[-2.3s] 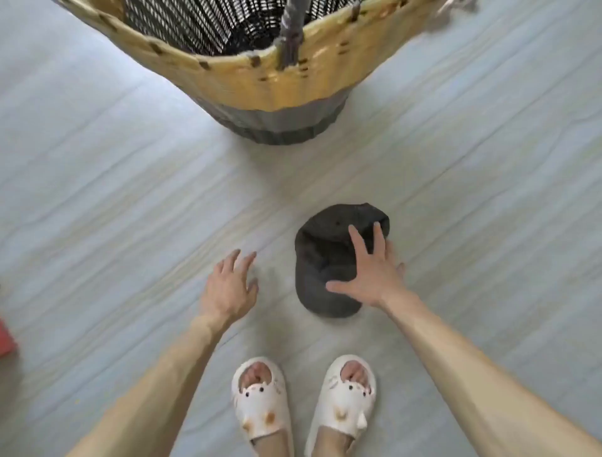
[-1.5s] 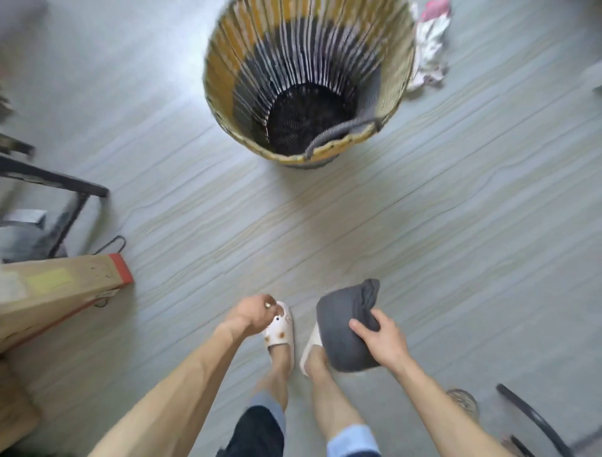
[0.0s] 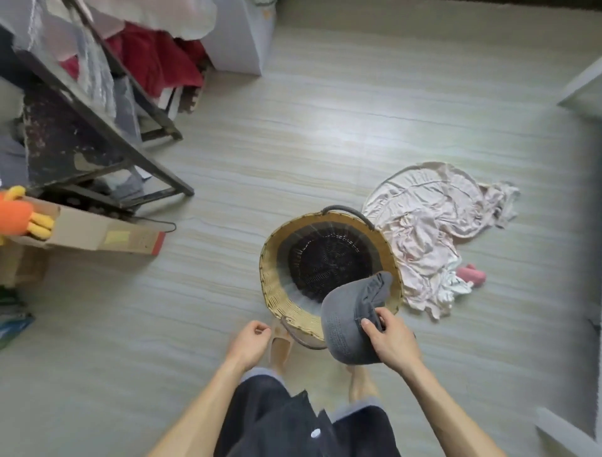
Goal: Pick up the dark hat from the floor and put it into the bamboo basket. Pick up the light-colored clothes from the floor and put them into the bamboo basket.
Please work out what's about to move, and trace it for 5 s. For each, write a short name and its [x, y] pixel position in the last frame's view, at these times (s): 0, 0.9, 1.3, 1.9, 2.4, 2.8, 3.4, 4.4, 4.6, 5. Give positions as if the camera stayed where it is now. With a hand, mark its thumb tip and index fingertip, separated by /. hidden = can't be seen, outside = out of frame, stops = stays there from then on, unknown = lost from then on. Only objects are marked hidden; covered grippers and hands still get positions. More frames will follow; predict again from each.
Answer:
dark gray cap: [356, 316] [323, 266] [313, 263] stops
light pink clothes: [433, 226] [433, 226] [433, 226] [433, 226] [433, 226] [433, 226] [424, 235] outside outside outside
woven bamboo basket: [327, 275] [324, 259] [314, 267] stops
left hand: [271, 333]/[271, 335] [265, 292]/[259, 287] [293, 330]/[292, 322] [438, 380]/[437, 373] [486, 312]/[481, 311] [402, 293]/[390, 288] [385, 297]/[373, 291] outside outside outside
right hand: [365, 320]/[367, 323] [334, 285]/[327, 274] [369, 324]/[365, 313] [573, 444]/[566, 432] [570, 293]/[554, 289] [439, 253]/[437, 238] [439, 265]/[439, 260] outside outside outside

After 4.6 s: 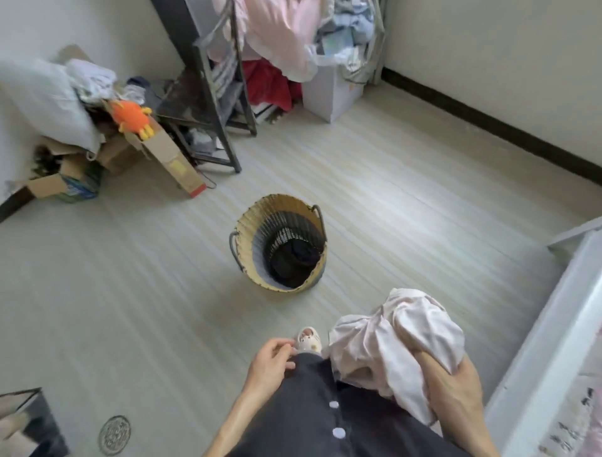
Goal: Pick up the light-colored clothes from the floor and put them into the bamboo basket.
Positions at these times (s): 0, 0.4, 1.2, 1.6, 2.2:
light pink clothes: [395, 349] [317, 253] [269, 217] [281, 249] [279, 247]
woven bamboo basket: [280, 243] [280, 243] [280, 243] [292, 249] [295, 253]
left hand: [287, 347]/[296, 348] [237, 315]/[247, 315] [215, 229]/[217, 232] [233, 232]/[237, 238] [231, 237]/[236, 243]
right hand: [408, 354]/[417, 347] [314, 234]/[326, 225] [269, 210]/[272, 206] [273, 231]/[289, 232] [283, 252]/[283, 245]

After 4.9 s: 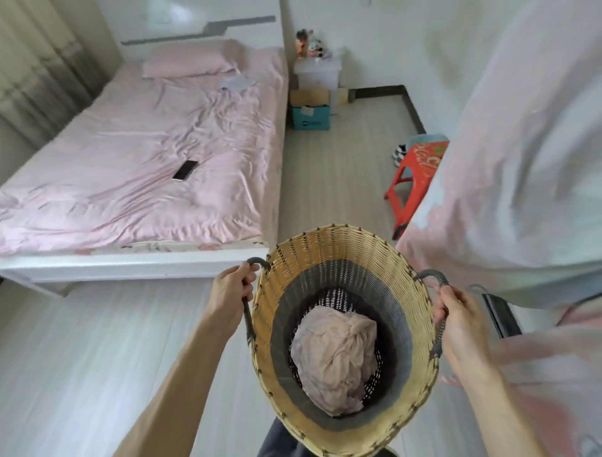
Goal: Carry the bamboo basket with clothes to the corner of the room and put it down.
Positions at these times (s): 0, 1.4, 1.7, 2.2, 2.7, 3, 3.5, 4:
woven bamboo basket: [343, 341] [362, 65] [360, 46] [383, 14] [399, 2] [402, 15] [401, 41] [398, 50]
left hand: [245, 265]/[260, 270] [321, 42]/[327, 42] [327, 27]/[332, 27] outside outside [380, 12]/[382, 11] [380, 41]/[383, 42] [380, 48]/[380, 52]
right hand: [443, 287]/[439, 300] [411, 46]/[406, 47] [406, 29]/[400, 30] [422, 0]/[418, 2] outside [429, 7]/[426, 8] [423, 38]/[422, 41] [419, 44]/[417, 47]

